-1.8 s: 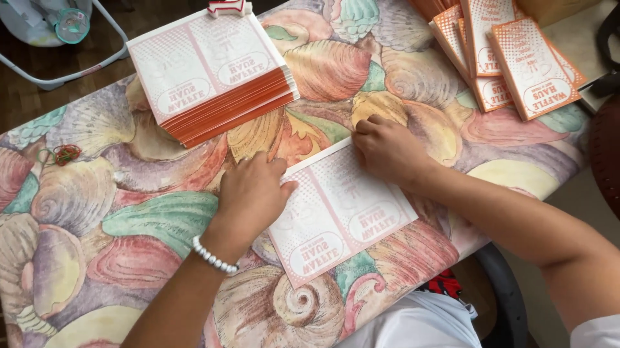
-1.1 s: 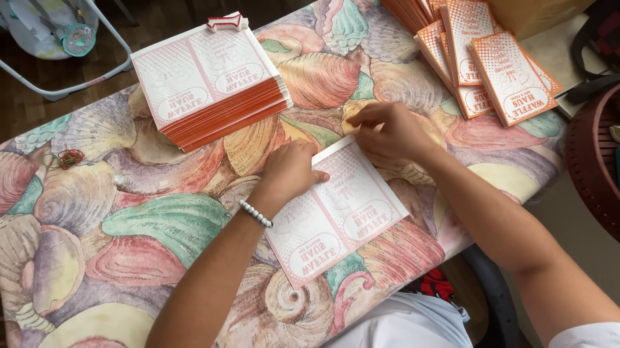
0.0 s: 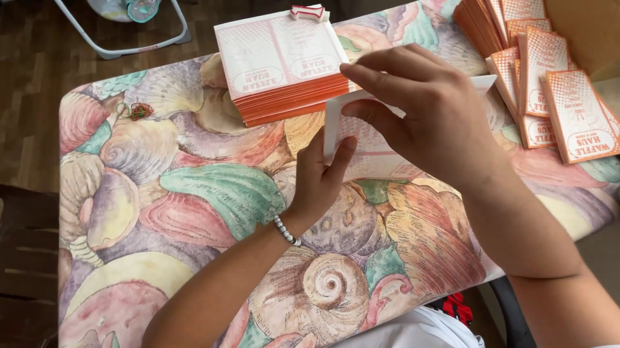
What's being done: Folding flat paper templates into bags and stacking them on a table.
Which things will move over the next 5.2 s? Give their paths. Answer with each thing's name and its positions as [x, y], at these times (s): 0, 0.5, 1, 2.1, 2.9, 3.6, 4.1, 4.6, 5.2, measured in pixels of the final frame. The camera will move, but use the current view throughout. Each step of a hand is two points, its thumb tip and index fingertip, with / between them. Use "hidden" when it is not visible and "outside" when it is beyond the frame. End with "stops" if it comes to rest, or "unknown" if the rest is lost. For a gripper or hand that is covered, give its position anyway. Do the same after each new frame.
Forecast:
orange and white paper bag template: [387, 145] [390, 203] [364, 206] [366, 201] [368, 206] stops
left hand: [353, 142]/[356, 138] [300, 169]/[311, 159] [322, 195]/[313, 168] [325, 194]/[303, 162] [325, 193]/[308, 162] [324, 194]/[307, 166] [323, 196]/[306, 162] [328, 193]/[322, 146] [328, 195]/[329, 154]
right hand: [343, 107]/[343, 71] [330, 122]/[333, 124] [312, 155]/[311, 152] [313, 157]/[313, 157] [329, 163]/[335, 169] [325, 160]/[333, 166] [327, 162]/[334, 166] [352, 164]/[352, 166] [389, 162]/[378, 157]

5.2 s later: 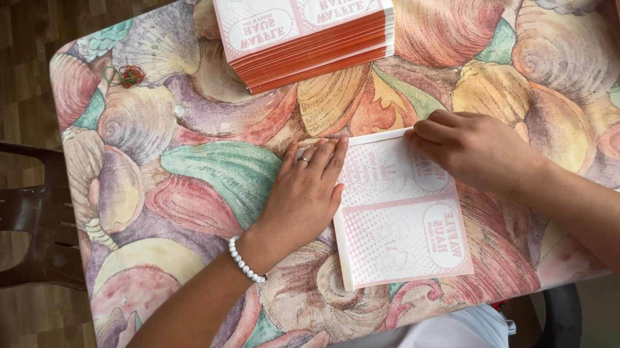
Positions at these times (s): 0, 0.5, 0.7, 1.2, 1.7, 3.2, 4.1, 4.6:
orange and white paper bag template: [400, 203] [403, 204] [402, 206] [404, 206] [410, 204] [397, 206] [391, 203] [396, 178]
left hand: [346, 187]/[349, 138] [347, 179]/[357, 136] [350, 176]/[359, 136] [354, 178]/[366, 139] [353, 177]/[366, 141] [335, 171]/[343, 145] [342, 151]/[333, 139] [347, 127]/[340, 123]
right hand: [428, 142]/[414, 137] [438, 151]/[393, 133] [436, 149]/[391, 135] [434, 151]/[408, 136] [419, 134]/[428, 146] [421, 144]/[421, 143] [421, 139]/[427, 141] [427, 115]/[444, 58]

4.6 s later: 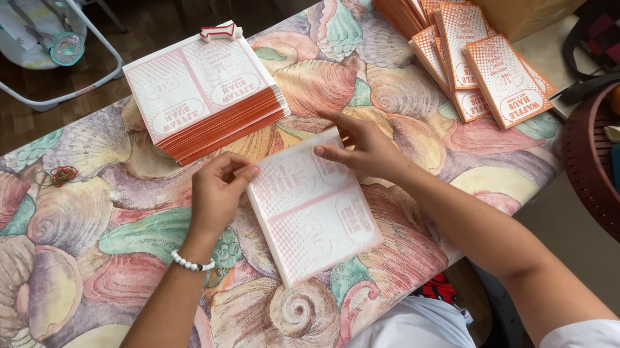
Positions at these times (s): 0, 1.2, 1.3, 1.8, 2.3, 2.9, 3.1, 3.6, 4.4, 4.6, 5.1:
orange and white paper bag template: [312, 203] [301, 150] [300, 151] [307, 157] [313, 168] [291, 189] [310, 172] [310, 177] [284, 186] [270, 191] [270, 191]
left hand: [263, 172]/[257, 171] [260, 170]/[264, 158] [258, 169]/[263, 160] [255, 171]/[258, 155] [235, 152]/[252, 155] [279, 183]/[273, 159] [271, 185]/[247, 149] [263, 182]/[259, 166] [245, 170]/[241, 161] [233, 169]/[233, 165] [231, 172]/[229, 173]
right hand: [316, 150]/[317, 111] [331, 141]/[327, 118] [331, 141]/[328, 120] [332, 141]/[333, 128] [341, 139]/[334, 135] [284, 191]/[266, 134] [312, 168]/[307, 144] [313, 168]/[320, 152] [306, 183]/[308, 135] [307, 173]/[308, 158] [306, 188]/[310, 180]

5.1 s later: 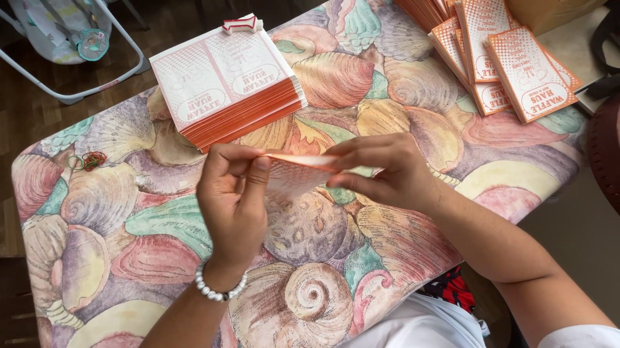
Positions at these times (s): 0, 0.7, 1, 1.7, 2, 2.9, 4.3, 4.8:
orange and white paper bag template: [294, 175] [300, 178] [298, 181] [314, 182] [326, 175] [318, 171] [302, 184] [317, 184]
left hand: [257, 155]/[255, 156] [272, 164]/[264, 159] [274, 160]/[268, 157] [278, 160]/[273, 149] [285, 161]/[283, 154] [277, 162]/[277, 157] [256, 157]/[256, 154] [268, 159]/[270, 156]
right hand: [327, 173]/[332, 165] [341, 178]/[340, 166] [339, 179]/[340, 167] [345, 165]/[345, 150] [348, 158]/[352, 143] [361, 152]/[363, 133] [352, 159]/[353, 137] [358, 146]/[360, 144]

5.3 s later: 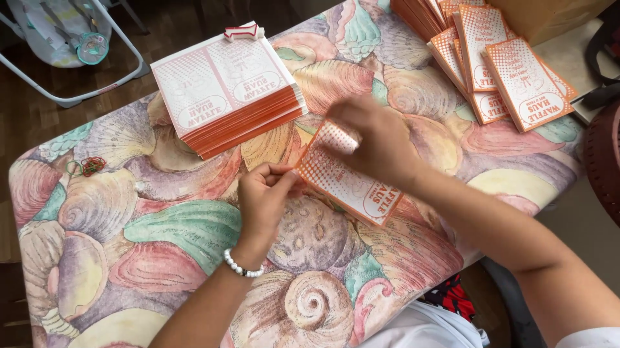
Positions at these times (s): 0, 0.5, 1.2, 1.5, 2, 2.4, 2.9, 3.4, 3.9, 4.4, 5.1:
orange and white paper bag template: [349, 179] [356, 165] [368, 166] [362, 168] [362, 167] [361, 167] [355, 168] [357, 164] [356, 165] [363, 169] [362, 172]
left hand: [297, 174]/[297, 172] [300, 186]/[298, 173] [327, 197]/[325, 172] [325, 204]/[325, 172] [325, 204]/[330, 166] [332, 201]/[332, 160] [324, 204]/[326, 165] [323, 207]/[327, 167] [329, 204]/[329, 163] [324, 205]/[327, 165] [324, 168]/[317, 154]
right hand: [325, 140]/[328, 108] [313, 190]/[323, 192] [335, 204]/[338, 205] [359, 202]/[359, 199] [391, 190]/[384, 191] [409, 184]/[394, 180] [357, 162]/[355, 161] [383, 198]/[373, 197] [367, 180]/[354, 147] [397, 151]/[380, 138] [399, 149]/[389, 140]

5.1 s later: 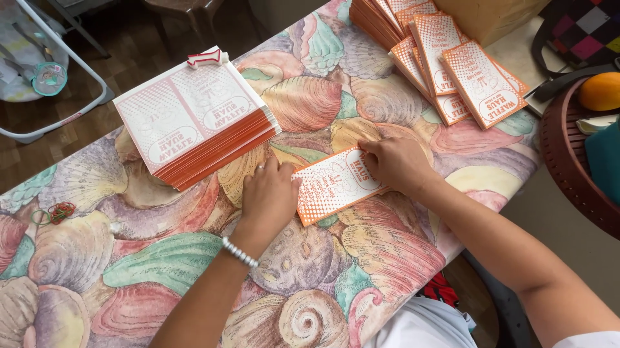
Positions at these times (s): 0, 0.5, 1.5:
left hand: [301, 185]/[292, 172] [300, 180]/[287, 175] [302, 185]/[296, 186]

